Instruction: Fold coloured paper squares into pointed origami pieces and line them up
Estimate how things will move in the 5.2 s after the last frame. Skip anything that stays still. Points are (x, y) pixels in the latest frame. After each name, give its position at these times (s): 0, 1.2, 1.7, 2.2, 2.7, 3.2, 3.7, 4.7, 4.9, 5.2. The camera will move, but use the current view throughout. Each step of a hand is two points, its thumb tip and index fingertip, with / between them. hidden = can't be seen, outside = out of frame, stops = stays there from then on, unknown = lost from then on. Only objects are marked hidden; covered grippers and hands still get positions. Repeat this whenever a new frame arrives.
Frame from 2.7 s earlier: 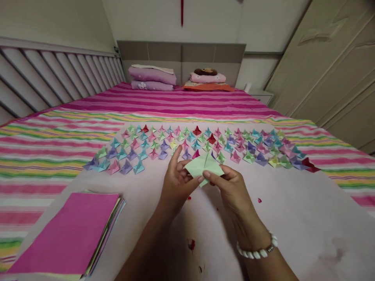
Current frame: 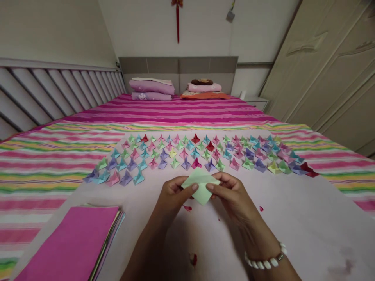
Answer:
left hand: (199, 184)/(200, 184) (206, 188)/(204, 188) (199, 182)/(198, 189) (199, 184)/(199, 193) (198, 180)/(196, 186) (200, 180)/(199, 174) (202, 184)/(204, 184) (198, 187)/(202, 171) (196, 184)/(199, 172) (198, 178)/(199, 173)
right hand: (206, 185)/(209, 182) (205, 180)/(207, 186) (210, 173)/(208, 183) (208, 177)/(208, 181) (203, 184)/(205, 184) (205, 181)/(208, 181) (204, 183)/(203, 186) (210, 184)/(200, 176) stops

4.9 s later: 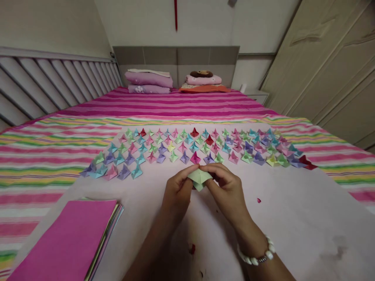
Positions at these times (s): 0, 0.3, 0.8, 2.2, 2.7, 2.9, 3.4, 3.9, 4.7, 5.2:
light green origami paper: (199, 178) (201, 180) (195, 183) (190, 177) (192, 175) (194, 173) (195, 171) (197, 178) stops
left hand: (194, 178)/(198, 165) (197, 171)/(198, 167) (197, 176)/(192, 164) (194, 170)/(192, 178) (199, 172)/(196, 171) (198, 175)/(192, 166) (194, 176)/(189, 172) (198, 178)/(195, 175) (197, 178)/(199, 176) (198, 178)/(201, 174)
right hand: (207, 178)/(198, 168) (207, 178)/(198, 170) (203, 176)/(200, 166) (194, 185)/(198, 189) (193, 185)/(198, 192) (193, 183)/(200, 191) (192, 183)/(199, 190) (204, 179)/(202, 171) (202, 176)/(201, 175) (201, 177)/(201, 175)

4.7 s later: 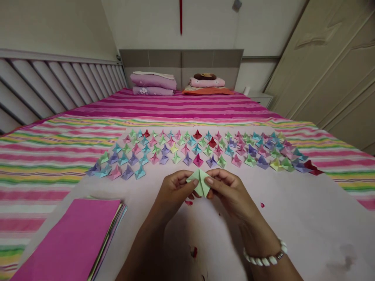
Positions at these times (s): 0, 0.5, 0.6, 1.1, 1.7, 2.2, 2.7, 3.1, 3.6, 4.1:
left hand: (201, 180)/(202, 178) (201, 180)/(204, 177) (200, 178)/(203, 175) (197, 176)/(201, 173) (200, 178)/(203, 176) (204, 183)/(207, 181) (200, 183)/(205, 178) (197, 175)/(205, 181) (203, 187)/(202, 182) (199, 180)/(194, 159)
right hand: (205, 179)/(204, 177) (205, 179)/(204, 177) (210, 174)/(205, 174) (214, 177)/(206, 172) (209, 181)/(206, 177) (203, 184)/(208, 182) (203, 184)/(207, 179) (202, 184)/(204, 180) (206, 179)/(203, 180) (203, 183)/(205, 163)

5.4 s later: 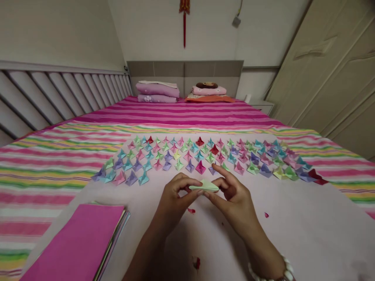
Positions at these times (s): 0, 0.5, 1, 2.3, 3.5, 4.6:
left hand: (203, 190)/(203, 186) (202, 189)/(201, 188) (200, 184)/(197, 187) (204, 186)/(199, 187) (205, 187)/(206, 181) (204, 182)/(203, 190)
right hand: (205, 190)/(210, 164) (206, 189)/(206, 187) (206, 187)/(209, 192) (211, 181)/(210, 192) (210, 186)/(208, 181) (197, 195)/(202, 204)

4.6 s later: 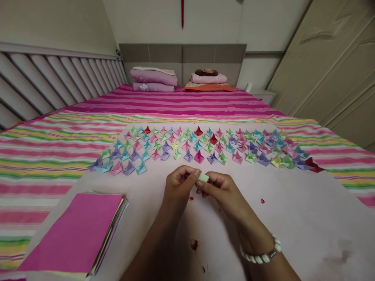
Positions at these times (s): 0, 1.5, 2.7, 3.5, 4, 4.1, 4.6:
left hand: (202, 170)/(201, 178) (205, 178)/(202, 175) (206, 176)/(204, 179) (205, 177)/(202, 186) (198, 169)/(200, 173) (197, 170)/(200, 166) (201, 173)/(199, 174)
right hand: (195, 183)/(200, 191) (205, 178)/(207, 174) (205, 176)/(207, 178) (211, 178)/(206, 162) (209, 177)/(211, 176) (207, 178)/(209, 177) (204, 178)/(205, 172)

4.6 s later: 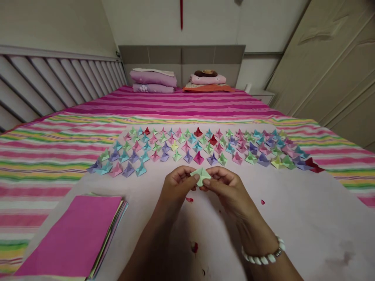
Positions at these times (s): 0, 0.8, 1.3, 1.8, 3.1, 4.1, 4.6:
light green origami paper: (201, 176) (204, 179) (203, 178) (202, 179) (198, 183) stops
right hand: (203, 180)/(204, 174) (206, 180)/(204, 171) (206, 179)/(206, 176) (205, 175)/(205, 172) (200, 178)/(199, 177) (201, 181)/(202, 183) (202, 180)/(200, 180)

